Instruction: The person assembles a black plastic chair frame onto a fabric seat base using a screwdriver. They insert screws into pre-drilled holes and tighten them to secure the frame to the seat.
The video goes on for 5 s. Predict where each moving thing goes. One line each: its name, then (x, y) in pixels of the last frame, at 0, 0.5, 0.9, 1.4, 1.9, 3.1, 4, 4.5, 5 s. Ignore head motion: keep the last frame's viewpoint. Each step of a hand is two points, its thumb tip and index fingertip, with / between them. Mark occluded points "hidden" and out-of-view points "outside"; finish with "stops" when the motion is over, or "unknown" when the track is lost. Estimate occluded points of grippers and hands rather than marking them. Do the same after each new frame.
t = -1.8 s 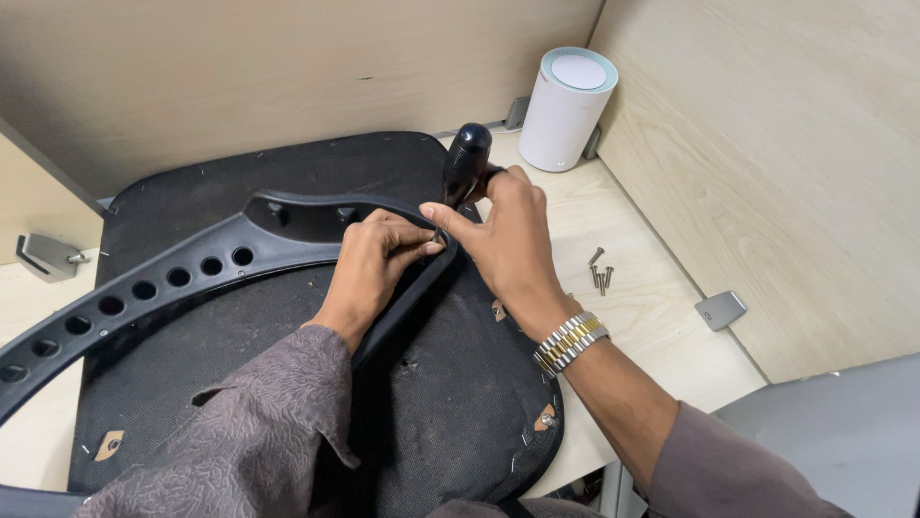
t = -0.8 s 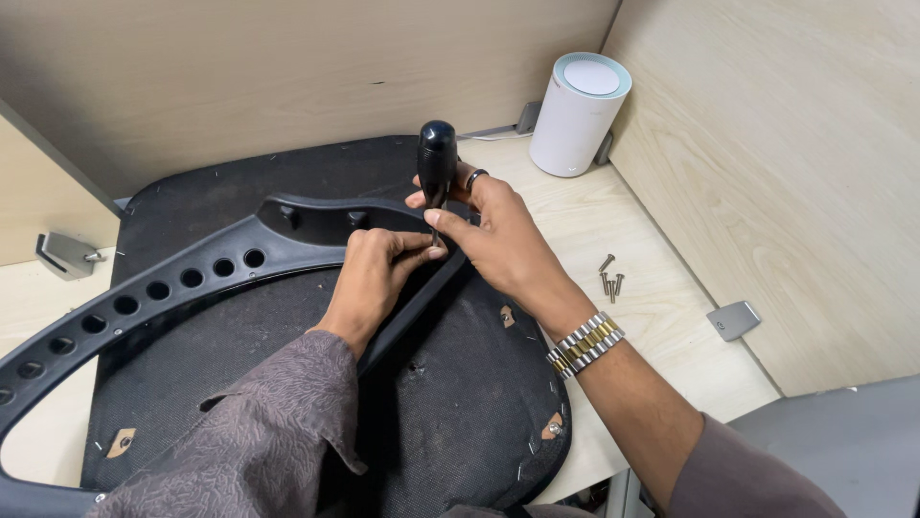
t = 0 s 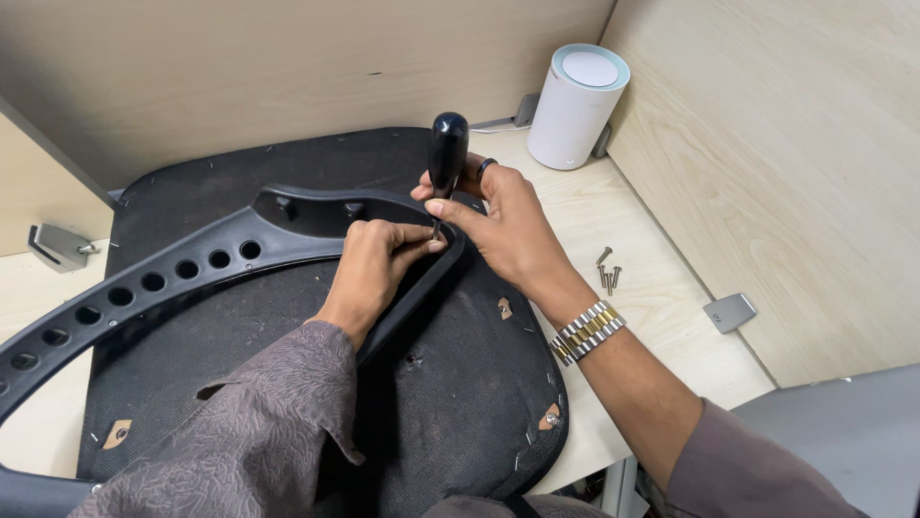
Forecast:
right hand: (426, 207)/(424, 184) (416, 204)/(430, 182) (417, 210)/(429, 198) (424, 209)/(422, 186) (408, 212)/(439, 197) (432, 202)/(430, 185) (430, 198)/(424, 180) (407, 202)/(439, 193) (412, 205)/(432, 191)

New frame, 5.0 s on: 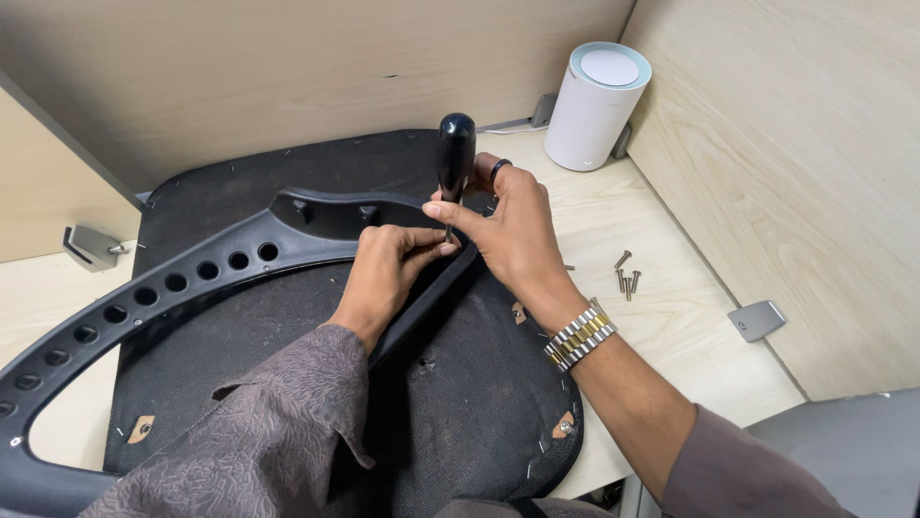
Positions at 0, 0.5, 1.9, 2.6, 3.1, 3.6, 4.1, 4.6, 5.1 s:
black-handled screwdriver: (454, 163) (458, 162) (434, 164) (436, 162) (438, 166) (454, 166) (448, 163) (444, 154) (465, 160)
right hand: (428, 209)/(447, 195) (439, 199)/(436, 175) (416, 208)/(445, 201) (430, 206)/(425, 192) (419, 208)/(445, 198) (432, 208)/(433, 194) (420, 204)/(437, 189) (423, 203)/(442, 192) (438, 203)/(448, 182)

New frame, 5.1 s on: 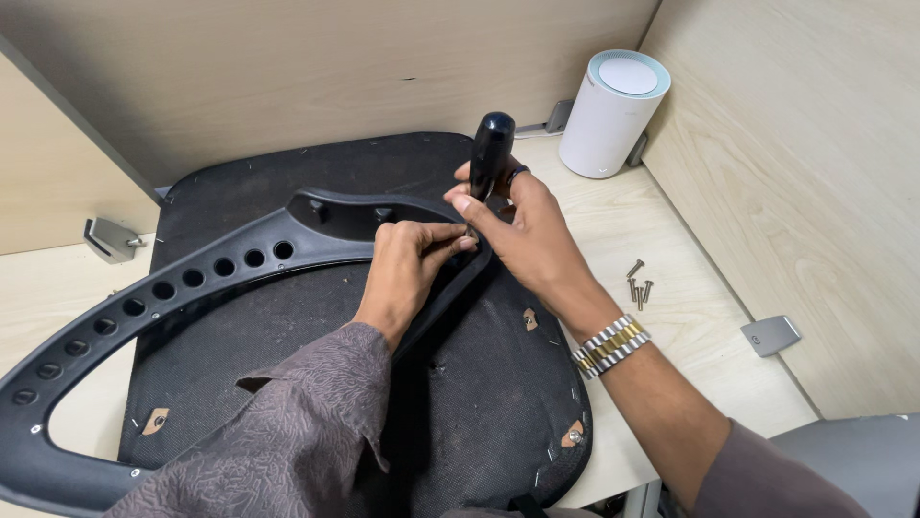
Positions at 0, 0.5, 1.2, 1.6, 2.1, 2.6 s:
black-handled screwdriver: (487, 160) (494, 164) (490, 164) (485, 157) (476, 161) (467, 161)
right hand: (458, 203)/(468, 182) (451, 209)/(481, 194) (447, 206)/(481, 194) (462, 202)/(458, 186) (450, 203)/(453, 188) (433, 210)/(461, 193)

